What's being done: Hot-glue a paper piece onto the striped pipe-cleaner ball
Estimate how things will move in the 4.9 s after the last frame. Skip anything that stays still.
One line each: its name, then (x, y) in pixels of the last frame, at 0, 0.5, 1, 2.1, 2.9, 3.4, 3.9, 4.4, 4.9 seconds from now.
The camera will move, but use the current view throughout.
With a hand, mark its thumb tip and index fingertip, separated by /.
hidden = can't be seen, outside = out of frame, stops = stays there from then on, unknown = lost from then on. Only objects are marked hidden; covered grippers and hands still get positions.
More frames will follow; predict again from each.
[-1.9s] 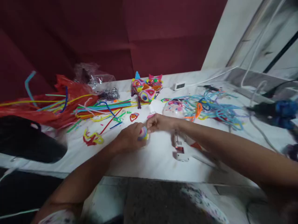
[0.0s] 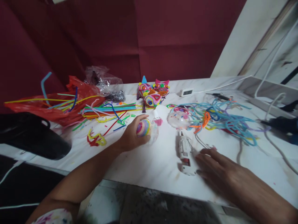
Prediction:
white hot glue gun: (189, 159) (199, 161) (207, 171) (196, 168) (196, 161) (197, 170) (197, 169) (198, 169) (197, 163)
left hand: (148, 137)/(149, 117) (147, 137)/(146, 116) (150, 143)/(143, 116) (151, 144)/(144, 114) (151, 147)/(145, 115) stops
right hand: (202, 169)/(192, 161) (216, 175)/(199, 157) (208, 190)/(197, 167) (200, 191)/(191, 163) (198, 178)/(187, 164) (199, 187)/(189, 164) unknown

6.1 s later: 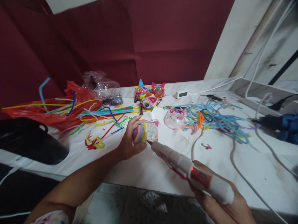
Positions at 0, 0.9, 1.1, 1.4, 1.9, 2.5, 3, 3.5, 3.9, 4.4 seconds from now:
striped pipe-cleaner ball: (144, 133) (145, 135) (145, 135) (145, 136) (147, 138) (148, 139) (148, 140) (147, 138) (146, 139) (148, 142)
white hot glue gun: (192, 174) (191, 161) (192, 164) (193, 166) (196, 178) (197, 179) (198, 185) (183, 164) (173, 161) (172, 159)
left hand: (147, 147)/(141, 117) (148, 150)/(142, 118) (147, 151)/(142, 118) (148, 151)/(143, 118) (150, 154)/(145, 120) (150, 155)/(146, 120) (149, 156)/(148, 120) (149, 151)/(145, 119) (150, 153)/(143, 118) (153, 159)/(145, 123)
right hand: (192, 190)/(181, 166) (190, 175)/(179, 163) (192, 177)/(181, 164) (196, 181)/(183, 164) (186, 198)/(178, 166) (192, 202)/(186, 173) (196, 201)/(183, 172) (198, 180)/(187, 160) (183, 172)/(175, 161) (161, 157)/(164, 149)

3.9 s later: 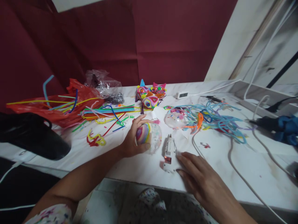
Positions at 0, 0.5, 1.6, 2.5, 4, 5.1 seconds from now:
striped pipe-cleaner ball: (148, 136) (150, 139) (151, 141) (151, 142) (149, 139) (150, 135)
left hand: (151, 149)/(145, 116) (154, 155)/(147, 120) (153, 155)/(152, 126) (153, 160)/(150, 127) (152, 149)/(156, 130) (154, 148)/(152, 124)
right hand: (182, 169)/(175, 157) (163, 152)/(165, 145) (149, 149)/(155, 152) (149, 150)/(152, 144) (148, 143)/(153, 143) (153, 138)/(158, 138)

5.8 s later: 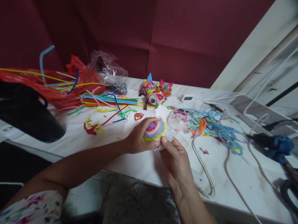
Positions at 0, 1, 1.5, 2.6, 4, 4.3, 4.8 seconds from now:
striped pipe-cleaner ball: (157, 132) (163, 127) (163, 126) (156, 124) (147, 129) (147, 127) (146, 126)
left hand: (158, 143)/(160, 121) (159, 145)/(153, 112) (156, 137)/(157, 115) (157, 135)/(151, 112) (149, 126)/(150, 118) (148, 130)/(151, 120) (146, 129)/(151, 121)
right hand: (160, 137)/(163, 135) (169, 133)/(173, 130) (171, 130)/(172, 125) (163, 132)/(160, 131) (234, 158)/(231, 159) (236, 130)/(230, 131) (216, 120)/(218, 121)

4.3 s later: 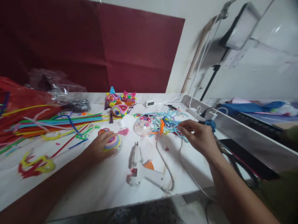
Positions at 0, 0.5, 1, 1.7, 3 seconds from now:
light blue pipe cleaner: hidden hidden hidden (174, 130) (172, 95)
left hand: (113, 147)/(117, 135) (112, 147)/(117, 135) (109, 141)/(116, 131) (105, 139)/(113, 129) (169, 97)/(173, 98)
right hand: (178, 127)/(176, 128) (171, 120)/(173, 120) unknown

